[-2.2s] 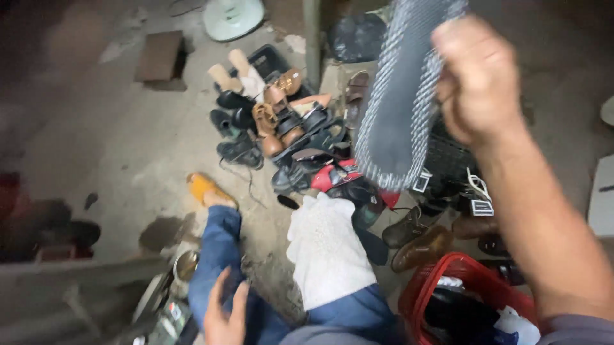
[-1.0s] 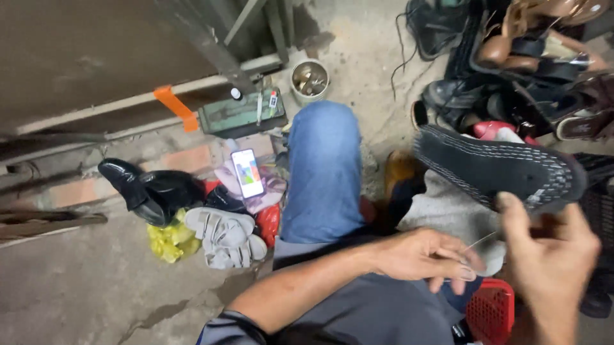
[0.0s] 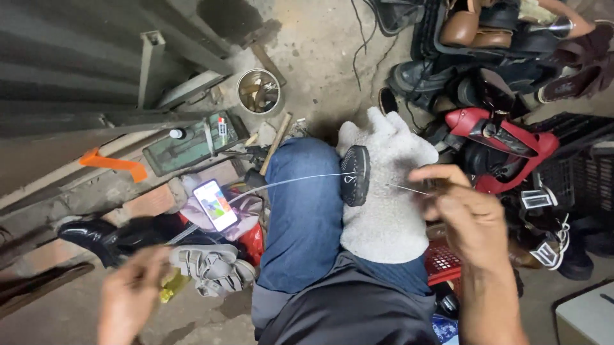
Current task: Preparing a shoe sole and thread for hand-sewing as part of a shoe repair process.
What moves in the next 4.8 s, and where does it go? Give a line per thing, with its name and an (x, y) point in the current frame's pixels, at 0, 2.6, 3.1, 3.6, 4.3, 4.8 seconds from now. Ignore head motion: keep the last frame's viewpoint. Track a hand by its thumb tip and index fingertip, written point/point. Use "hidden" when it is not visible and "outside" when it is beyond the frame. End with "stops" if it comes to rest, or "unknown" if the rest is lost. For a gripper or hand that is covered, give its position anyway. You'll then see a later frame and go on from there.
black shoe sole with white stitching: (355, 175) hidden hidden (471, 197) (445, 210) (576, 240)
white sewing thread: (312, 177) hidden hidden (416, 173) (373, 174) (385, 193)
awl with brown wooden handle: hidden hidden hidden (251, 94) (299, 198) (323, 214)
left hand: (164, 254)/(166, 252) (281, 163)/(267, 164) (255, 103)/(256, 90) (247, 96)/(247, 96) (290, 207)/(290, 194) (322, 227)/(319, 211)

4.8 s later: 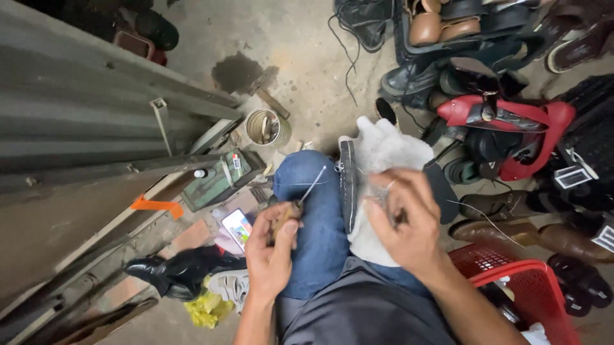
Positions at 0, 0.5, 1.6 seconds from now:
black shoe sole with white stitching: (348, 184) (348, 184) (379, 153)
white sewing thread: (321, 182) (321, 182) (341, 159)
awl with brown wooden handle: (293, 211) (334, 216) (259, 128)
left hand: (291, 222)/(291, 209) (332, 233)/(332, 205) (254, 138)/(252, 134)
right hand: (365, 201)/(372, 178) (346, 202)/(345, 196) (415, 187)/(438, 168)

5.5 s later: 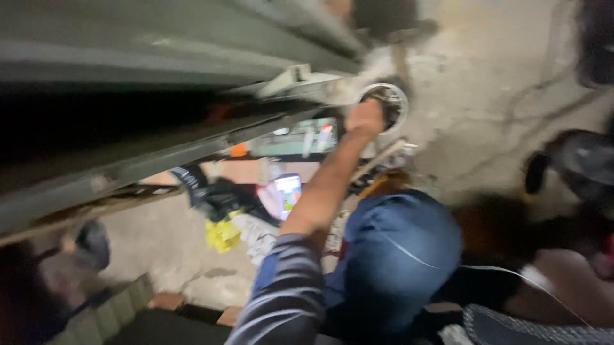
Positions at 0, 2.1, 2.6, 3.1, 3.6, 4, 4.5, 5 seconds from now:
black shoe sole with white stitching: hidden hidden (565, 342) (562, 335) (564, 342) outside (541, 330) outside
white sewing thread: hidden hidden (467, 258) (480, 262) (479, 261) (480, 264) (478, 260) (445, 290)
hook awl with light wooden handle: hidden (346, 109) (334, 160) (381, 277) (328, 197) (307, 166) (334, 209) (392, 302)
left hand: (375, 116)/(371, 114) (356, 112)/(347, 108) (307, 170)/(312, 158) (385, 288)/(382, 269) (307, 192)/(313, 191) (316, 165)/(315, 166) (316, 210)/(318, 209) (380, 318)/(391, 300)

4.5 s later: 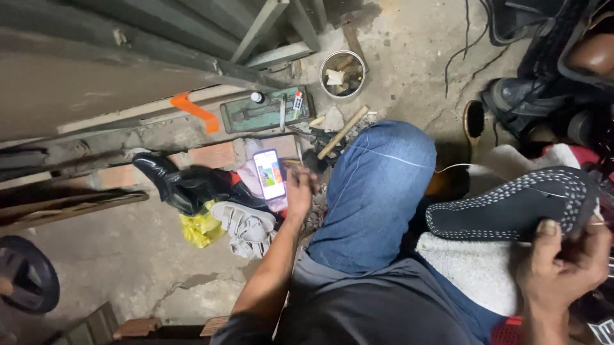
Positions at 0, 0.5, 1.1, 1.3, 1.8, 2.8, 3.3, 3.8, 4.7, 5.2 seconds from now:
black shoe sole with white stitching: (508, 206) (490, 212) (505, 216) (511, 214) (502, 212) (502, 212) (503, 210) (498, 208) (474, 204) (474, 204)
white sewing thread: (451, 167) (437, 174) (497, 182) (501, 183) (478, 184) (473, 181) (479, 181) (518, 203) (443, 183) (488, 195)
hook awl with light wooden handle: (322, 151) (391, 187) (480, 205) (494, 215) (499, 224) (506, 210) (516, 200) (517, 201) (296, 157) (447, 205)
left hand: (302, 171)/(304, 171) (383, 203)/(390, 187) (490, 212)/(489, 201) (492, 228)/(495, 206) (472, 242)/(499, 223) (483, 220)/(509, 214) (495, 206)/(513, 202) (498, 207)/(511, 203) (303, 163)/(293, 142) (473, 206)/(483, 194)
right hand: (552, 225)/(570, 217) (517, 222)/(531, 236) (515, 229)/(538, 241) (509, 231)/(530, 241) (494, 227)/(521, 235) (499, 229)/(524, 234) (506, 227)/(522, 232) (500, 224)/(526, 225) (528, 223)/(525, 216) (516, 213)/(533, 196)

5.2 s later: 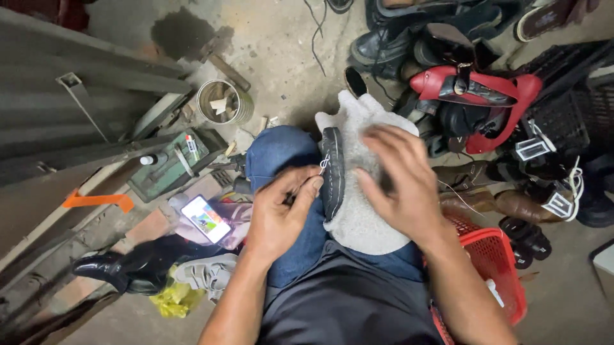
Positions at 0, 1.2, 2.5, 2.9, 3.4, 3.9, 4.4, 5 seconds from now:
black shoe sole with white stitching: (332, 172) (356, 163) (365, 186) (357, 189) (332, 197) (326, 202) stops
white sewing thread: (323, 165) (288, 185) (325, 165) (329, 161) (469, 177) (344, 176) (342, 167) (337, 150)
hook awl with light wooden handle: (297, 190) (332, 185) (367, 168) (352, 166) (330, 170) (308, 175) stops
left hand: (319, 179)/(321, 166) (346, 193)/(343, 166) (347, 192)/(364, 168) (323, 192)/(345, 169) (297, 182)/(319, 168) (291, 180)/(310, 169) (311, 171)/(317, 174) (309, 174)/(316, 176)
right hand: (359, 167)/(360, 147) (367, 183)/(382, 192) (387, 182)/(392, 182) (369, 187)/(379, 178) (337, 194)/(342, 175) (348, 185)/(352, 183) (347, 174)/(338, 158) (342, 150)/(331, 119)

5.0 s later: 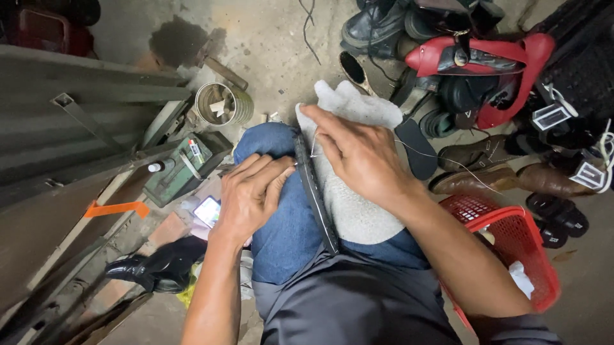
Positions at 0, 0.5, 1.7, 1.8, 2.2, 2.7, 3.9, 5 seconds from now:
black shoe sole with white stitching: (315, 195) (315, 195) (314, 198) (317, 198) (315, 194) (315, 194) (327, 188) (317, 193)
white sewing thread: (316, 140) (318, 137) (416, 169) (416, 164) (281, 161) (286, 170) (319, 154) (315, 185)
hook awl with light wooden handle: (294, 167) (282, 172) hidden hidden (251, 189) (266, 186) (299, 170) hidden
left hand: (290, 167)/(298, 168) (281, 173)/(286, 172) (298, 168)/(282, 170) (302, 170)/(276, 178) (270, 190)/(251, 205) (272, 192)/(267, 208) (307, 169)/(307, 166) (297, 184)/(307, 170)
right hand: (322, 139)/(306, 108) (338, 125)/(326, 100) (331, 167)/(299, 151) (337, 167)/(302, 151) (331, 172)/(326, 173) (321, 192)/(325, 151) (332, 175)/(338, 151) (320, 195)/(328, 164)

